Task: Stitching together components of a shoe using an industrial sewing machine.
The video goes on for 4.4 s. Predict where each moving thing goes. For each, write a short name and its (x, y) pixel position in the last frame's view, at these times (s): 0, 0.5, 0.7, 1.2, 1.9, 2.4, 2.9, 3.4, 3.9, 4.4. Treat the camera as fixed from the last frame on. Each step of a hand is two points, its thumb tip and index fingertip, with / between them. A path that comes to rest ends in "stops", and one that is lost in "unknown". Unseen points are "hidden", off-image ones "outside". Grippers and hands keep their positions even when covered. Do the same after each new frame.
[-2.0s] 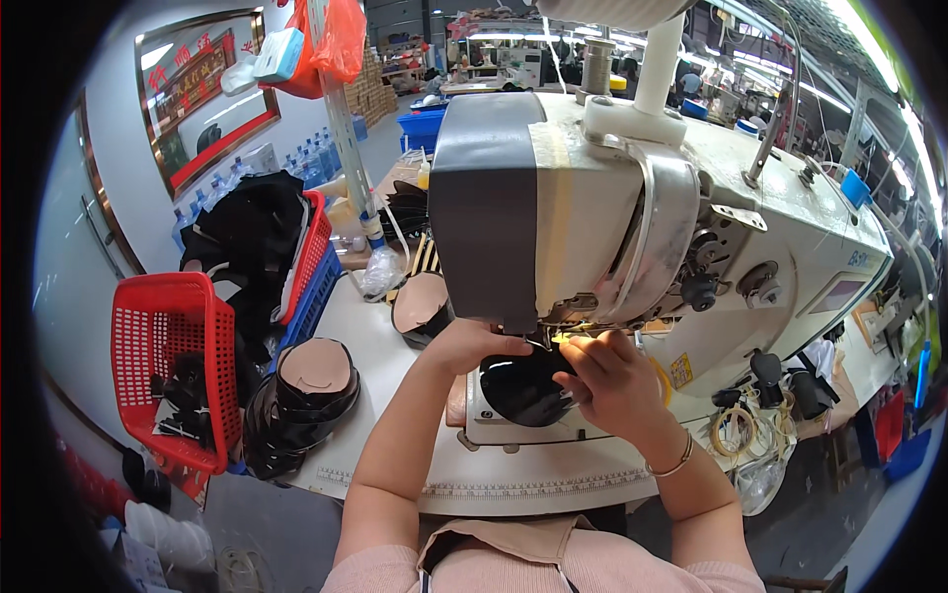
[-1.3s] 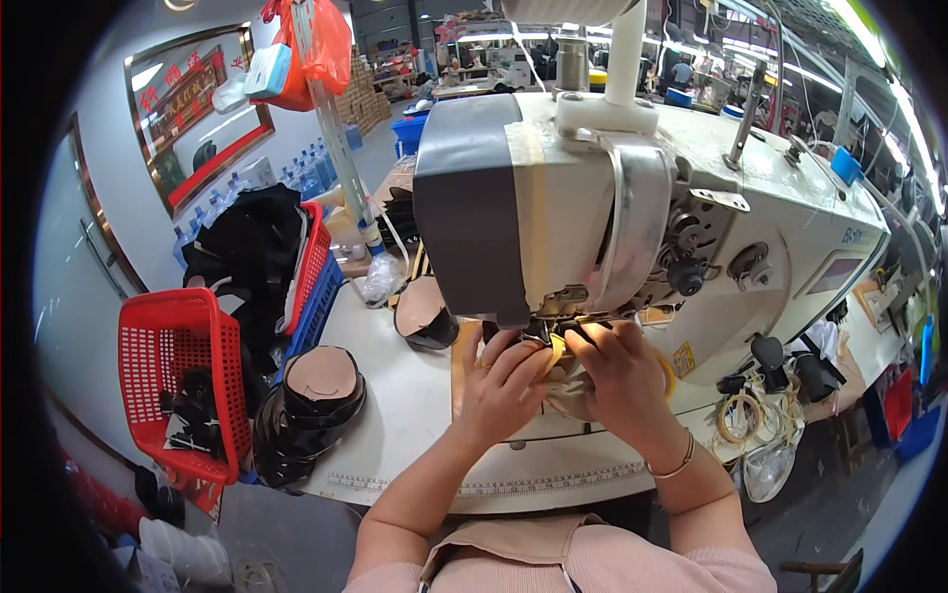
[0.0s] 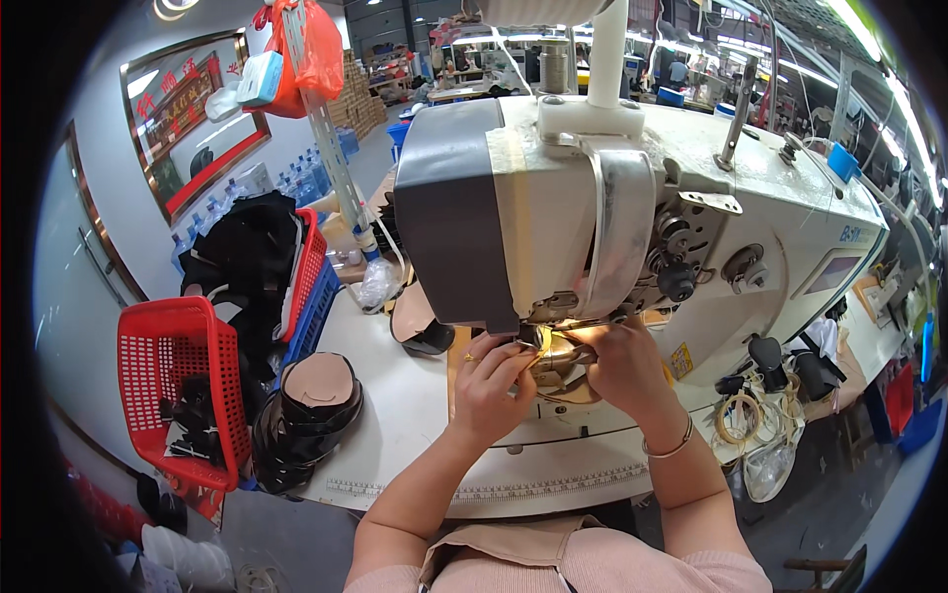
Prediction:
glossy black shoe upper with tan lining: (542, 368) (527, 368) (522, 369) (527, 371) (521, 371) (525, 367) (526, 373) (521, 379) (521, 366) (530, 359)
small metal thread snips: hidden (625, 360) (613, 361) (588, 419) (616, 373) (617, 342) (617, 341) (603, 386) (591, 379) hidden
left hand: (520, 368)/(526, 354) (494, 362)/(488, 326) (495, 362)/(485, 326) (504, 370)/(485, 334) (504, 356)/(491, 335) (492, 362)/(489, 336) (511, 383)/(499, 356) (533, 399)/(526, 377) (518, 374)/(511, 351) (522, 363)/(512, 338)
right hand: (595, 355)/(570, 330) (602, 344)/(623, 324) (599, 347)/(609, 327) (571, 394)/(576, 382) (586, 366)/(604, 358) (599, 344)/(607, 333) (600, 347)/(600, 333) (572, 379)/(571, 355) (562, 389)/(566, 343) (600, 375)/(569, 342)

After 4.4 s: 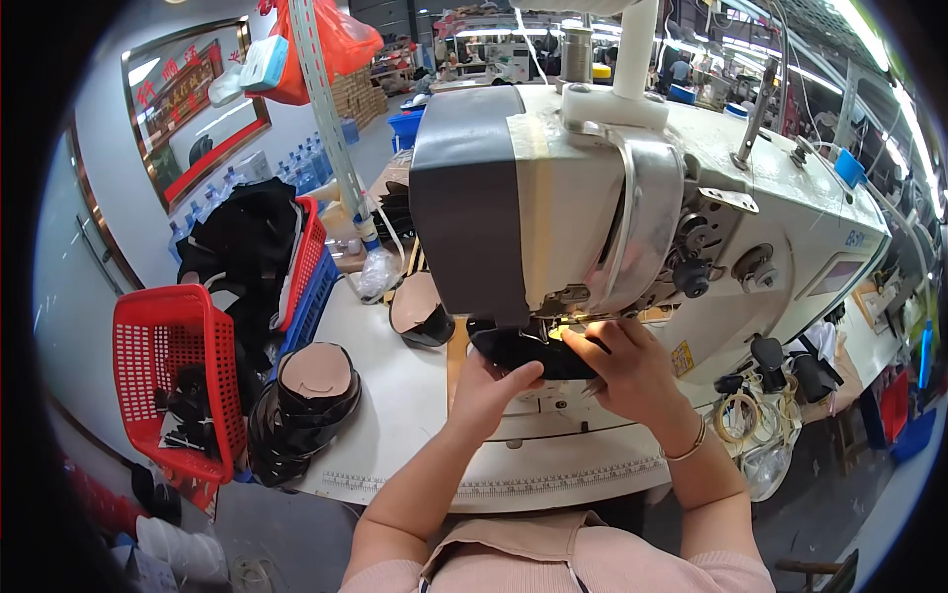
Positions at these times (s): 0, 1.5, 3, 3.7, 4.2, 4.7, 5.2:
glossy black shoe upper with tan lining: (533, 353) (559, 370) (541, 373) (540, 368) (537, 365) (544, 374) (540, 374)
small metal thread snips: hidden (647, 366) (589, 412) (585, 407) (580, 382) (584, 396) (582, 418)
left hand: (525, 357)/(516, 331) (536, 370)/(527, 351) (542, 410)/(527, 380) (544, 396)/(527, 368) (531, 357)/(523, 338) (529, 362)/(522, 349) (544, 387)/(536, 367)
right hand: (603, 371)/(574, 337) (621, 336)/(626, 327) (562, 413)/(569, 405) (559, 400)/(564, 394) (554, 380)/(555, 383) (555, 392)/(555, 395) (559, 407)/(565, 397)

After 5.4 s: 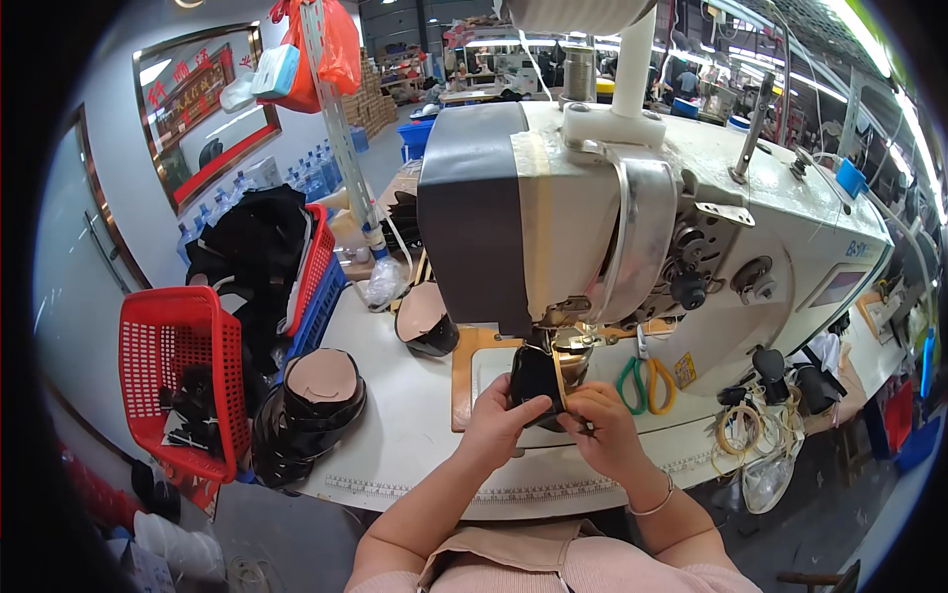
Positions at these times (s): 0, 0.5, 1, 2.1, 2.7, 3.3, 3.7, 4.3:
small metal thread snips: (585, 425) (583, 415) hidden (582, 405) (584, 394) stops
left hand: (547, 397)/(537, 377) (544, 387)/(533, 366) (542, 385)/(534, 364) (540, 382)/(528, 363) (538, 359)/(525, 346) (533, 355)/(528, 342) (530, 348)/(528, 333) (527, 335)/(528, 318)
right hand: (562, 420)/(569, 409) (560, 410)/(565, 401) (579, 403)/(590, 378) (554, 402)/(560, 393) (557, 385)/(562, 380) (585, 367)/(584, 354) (565, 376)/(567, 358) (563, 381)/(565, 357)

